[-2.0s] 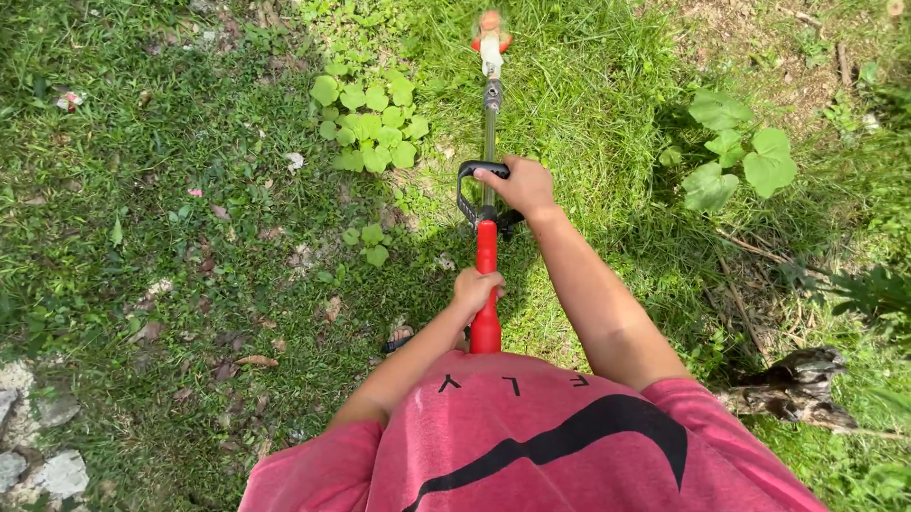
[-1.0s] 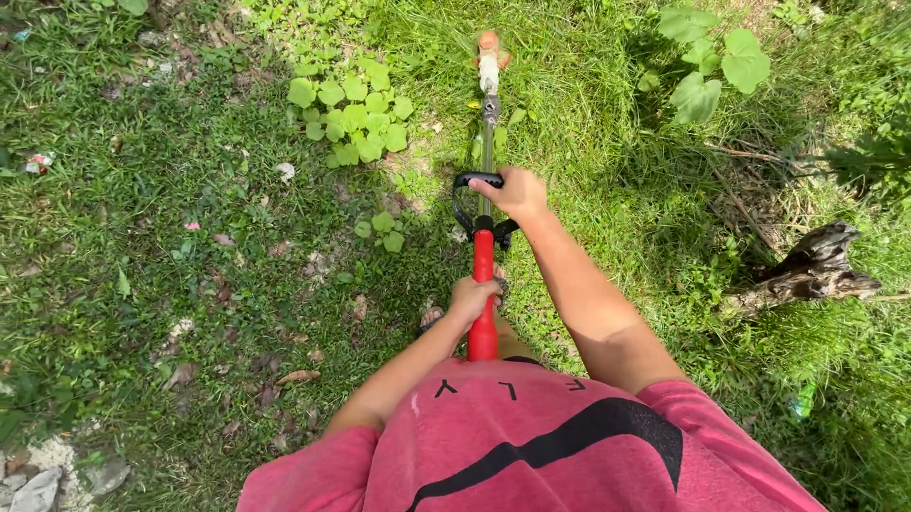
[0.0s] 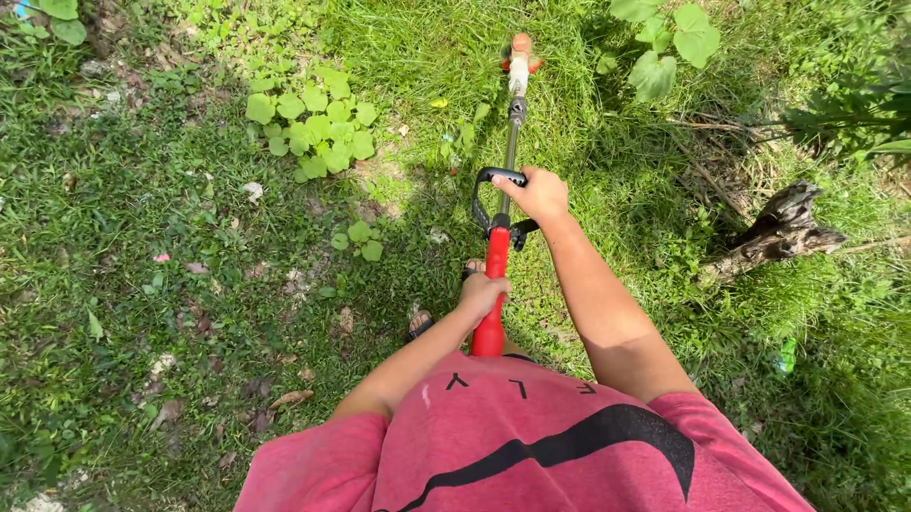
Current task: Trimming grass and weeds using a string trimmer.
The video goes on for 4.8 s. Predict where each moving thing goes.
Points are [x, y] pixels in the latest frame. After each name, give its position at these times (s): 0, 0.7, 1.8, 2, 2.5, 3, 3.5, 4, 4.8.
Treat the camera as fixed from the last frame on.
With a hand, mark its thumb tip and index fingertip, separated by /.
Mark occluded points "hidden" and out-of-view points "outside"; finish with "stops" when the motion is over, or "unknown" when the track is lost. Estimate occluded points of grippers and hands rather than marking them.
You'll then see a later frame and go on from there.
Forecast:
red-handled string trimmer: [501, 218] [470, 182] [519, 166] [538, 172] [508, 188] [444, 217] [476, 224] [538, 232] [536, 209]
left hand: [509, 285]/[508, 288] [496, 249]/[496, 253] [529, 235]/[529, 241] [541, 240]/[539, 245] [518, 256]/[515, 257] [469, 283]/[469, 285] [487, 291]/[489, 294] [527, 300]/[523, 301] [530, 277]/[527, 281]
right hand: [491, 182]/[520, 185] [450, 149]/[479, 147] [508, 127]/[535, 132] [531, 132]/[556, 139] [495, 150]/[524, 156] [424, 185]/[452, 182] [465, 191]/[493, 195] [540, 196]/[563, 209] [541, 171]/[563, 182]

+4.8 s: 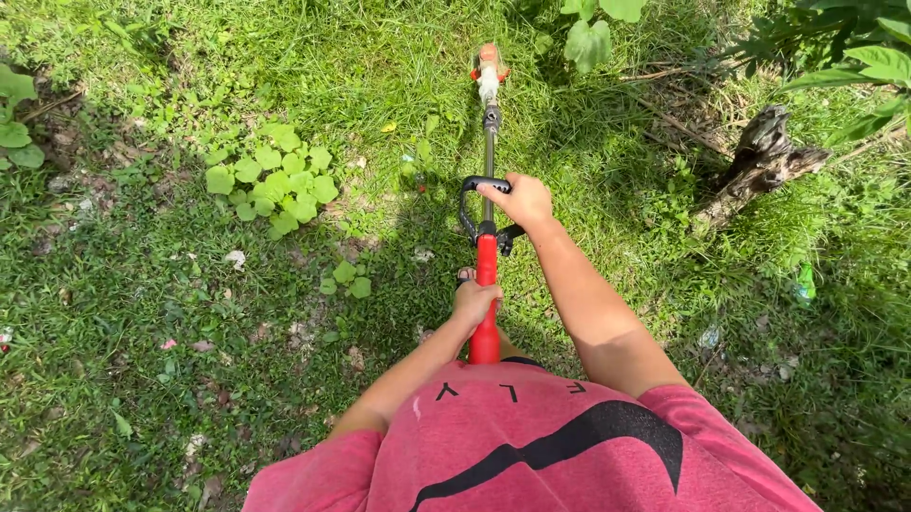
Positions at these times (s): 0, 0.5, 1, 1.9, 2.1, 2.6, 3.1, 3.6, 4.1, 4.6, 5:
red-handled string trimmer: [487, 225] [490, 173] [491, 127] [480, 69] [464, 67] [404, 87] [372, 119] [422, 121] [488, 127] [440, 148] [340, 178]
left hand: [500, 291]/[499, 294] [508, 243]/[508, 246] [512, 195]/[513, 202] [498, 140]/[496, 144] [487, 139]/[487, 145] [445, 151]/[447, 156] [427, 176]/[427, 179] [464, 180]/[468, 185] [513, 193]/[511, 198] [473, 210]/[473, 214] [387, 236]/[389, 239]
right hand: [477, 190]/[505, 192] [476, 138]/[506, 145] [475, 90]/[504, 94] [467, 24]/[495, 34] [448, 21]/[477, 29] [374, 50]/[404, 48] [332, 87]/[361, 85] [391, 89]/[421, 86] [467, 87]/[496, 90] [414, 113]/[447, 112] [300, 145]/[336, 138]

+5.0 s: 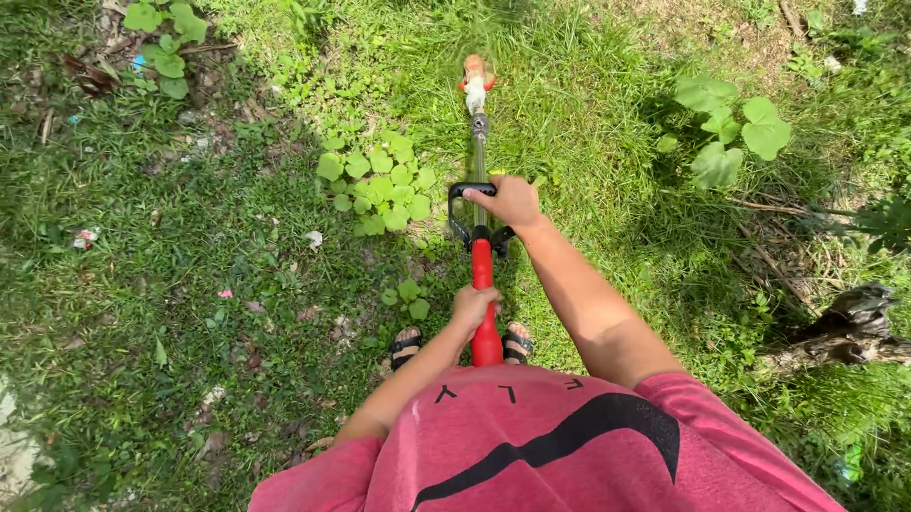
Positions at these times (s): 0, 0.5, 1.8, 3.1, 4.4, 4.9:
red-handled string trimmer: [480, 229] [385, 244] [510, 376] [409, 318] [491, 394] [556, 493]
left hand: [497, 293]/[497, 296] [409, 309]/[410, 312] [485, 440]/[482, 438] [399, 383]/[400, 384] [458, 450]/[456, 452] outside
right hand: [465, 195]/[493, 196] [359, 214]/[391, 214] [519, 345]/[545, 356] [397, 286]/[431, 297] [501, 366]/[525, 383] [580, 470]/[597, 488]

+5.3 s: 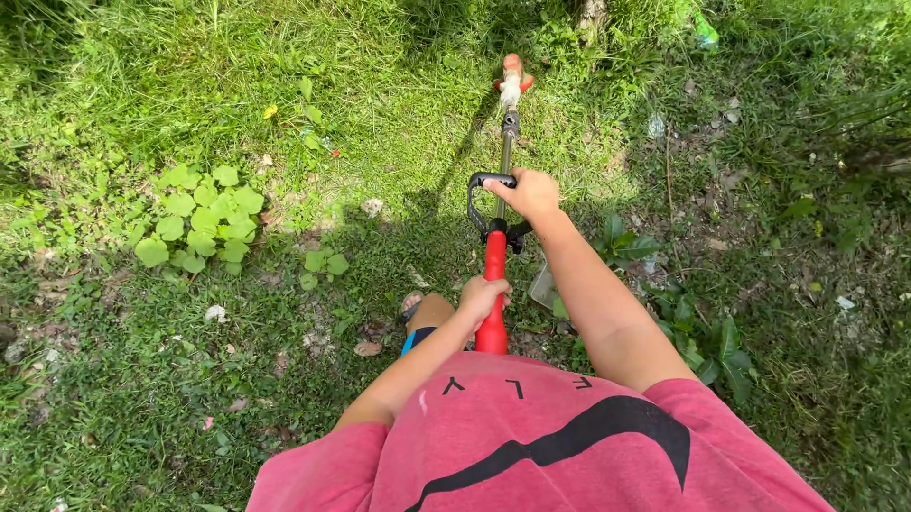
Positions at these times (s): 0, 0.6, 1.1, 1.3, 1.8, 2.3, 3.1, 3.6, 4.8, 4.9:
red-handled string trimmer: [498, 222] [417, 161] [468, 141] [504, 137] [493, 131] [415, 134] [512, 98] [504, 84] [514, 255] [518, 268]
left hand: [507, 284]/[508, 289] [450, 225]/[448, 227] [486, 210]/[484, 212] [512, 206]/[509, 208] [509, 201]/[506, 204] [451, 199]/[448, 204] [523, 167]/[522, 171] [528, 151]/[526, 154] [531, 317]/[533, 318] [535, 329]/[536, 331]
right hand: [484, 184]/[513, 187] [393, 130]/[425, 131] [449, 101]/[479, 105] [487, 93]/[516, 102] [477, 91]/[506, 96] [392, 98]/[422, 98] [496, 54]/[523, 62] [486, 41]/[512, 48] [494, 228]/[523, 222] [497, 239]/[526, 234]

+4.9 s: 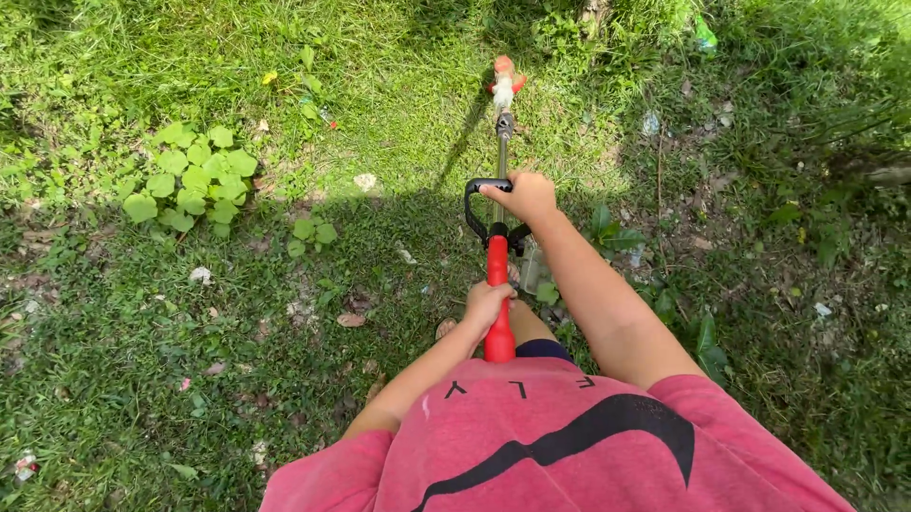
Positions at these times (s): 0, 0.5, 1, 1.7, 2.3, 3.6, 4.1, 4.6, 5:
red-handled string trimmer: [498, 226] [459, 240] [449, 249] [610, 267] [648, 320] [617, 437] [695, 428] [654, 434] [579, 472]
left hand: [511, 289]/[512, 291] [486, 301]/[486, 304] [483, 306]/[484, 309] [609, 329]/[608, 332] [653, 381]/[651, 382] [640, 497]/[637, 498] [704, 488]/[701, 489] [677, 490]/[677, 491] outside
right hand: [479, 193]/[509, 193] [439, 212]/[470, 207] [426, 225]/[452, 216] [605, 235]/[628, 240] [646, 289]/[664, 289] [606, 418]/[620, 397] [689, 402]/[709, 396] [645, 417]/[661, 399] [556, 466]/[573, 435]

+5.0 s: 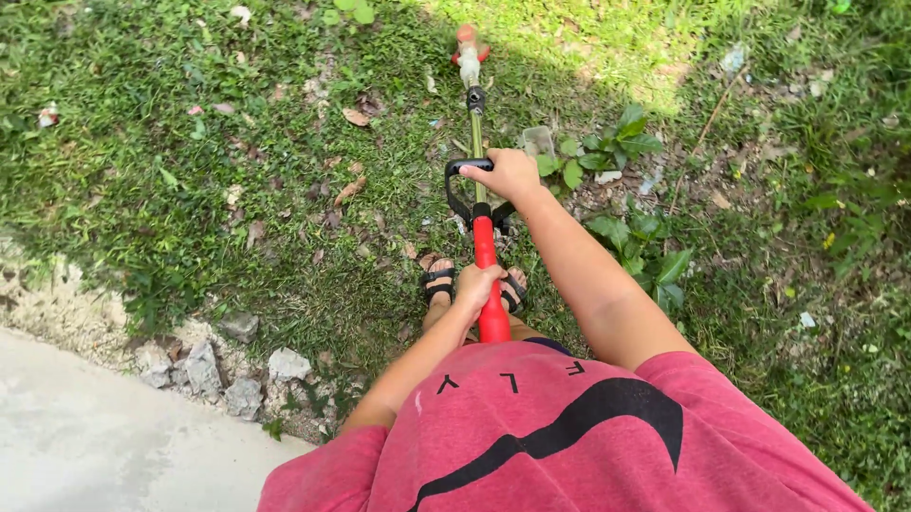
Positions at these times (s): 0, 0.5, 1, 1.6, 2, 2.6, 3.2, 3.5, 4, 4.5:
red-handled string trimmer: [481, 208] [400, 217] [445, 216] [544, 232] [523, 237] [434, 247] [430, 242] [472, 233] [470, 217] [368, 198]
left hand: [501, 271]/[502, 276] [435, 274]/[438, 277] [465, 280]/[468, 287] [541, 299]/[537, 303] [532, 302]/[528, 305] [472, 298]/[473, 301] [470, 295]/[471, 296] [496, 291]/[497, 294] [489, 279]/[487, 283] [401, 259]/[400, 264]
right hand: [460, 174]/[491, 171] [367, 189]/[400, 182] [419, 183]/[453, 182] [539, 192]/[568, 197] [513, 199]/[542, 200] [400, 223]/[430, 209] [398, 219]/[427, 205] [445, 204]/[476, 194] [448, 183]/[480, 181] [338, 167]/[375, 162]

